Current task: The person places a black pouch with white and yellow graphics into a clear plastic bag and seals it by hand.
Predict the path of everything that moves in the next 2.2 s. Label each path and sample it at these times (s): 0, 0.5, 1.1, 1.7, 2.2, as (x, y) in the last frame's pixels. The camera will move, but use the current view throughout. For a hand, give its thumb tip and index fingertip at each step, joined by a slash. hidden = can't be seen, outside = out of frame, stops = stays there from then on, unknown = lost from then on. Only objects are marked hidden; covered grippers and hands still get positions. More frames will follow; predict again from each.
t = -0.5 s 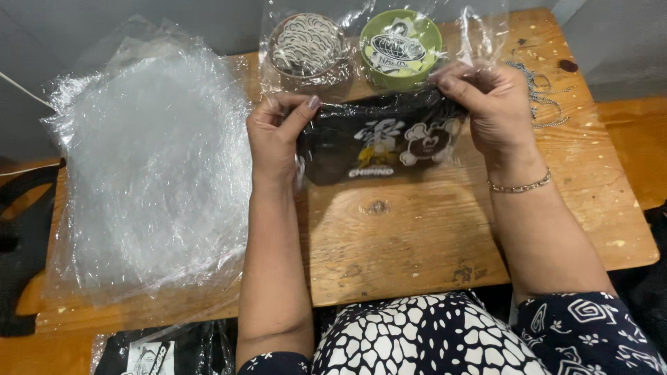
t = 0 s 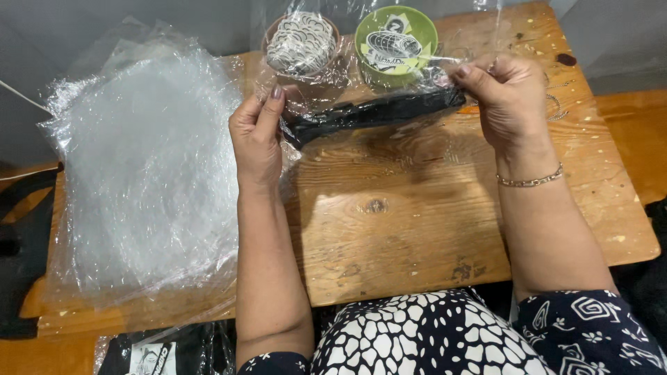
black pouch with white and yellow graphics: (373, 116) (378, 117) (371, 163) (366, 157) (364, 149)
clear plastic bag: (375, 85) (377, 88) (371, 140) (363, 142) (366, 146)
left hand: (280, 93)/(289, 85) (292, 92)/(293, 88) (298, 118)/(295, 117) (286, 133)/(288, 132) (291, 136)/(287, 142)
right hand: (455, 72)/(460, 70) (460, 65)/(457, 71) (443, 138)/(434, 137) (427, 131)/(434, 142) (421, 127)/(423, 129)

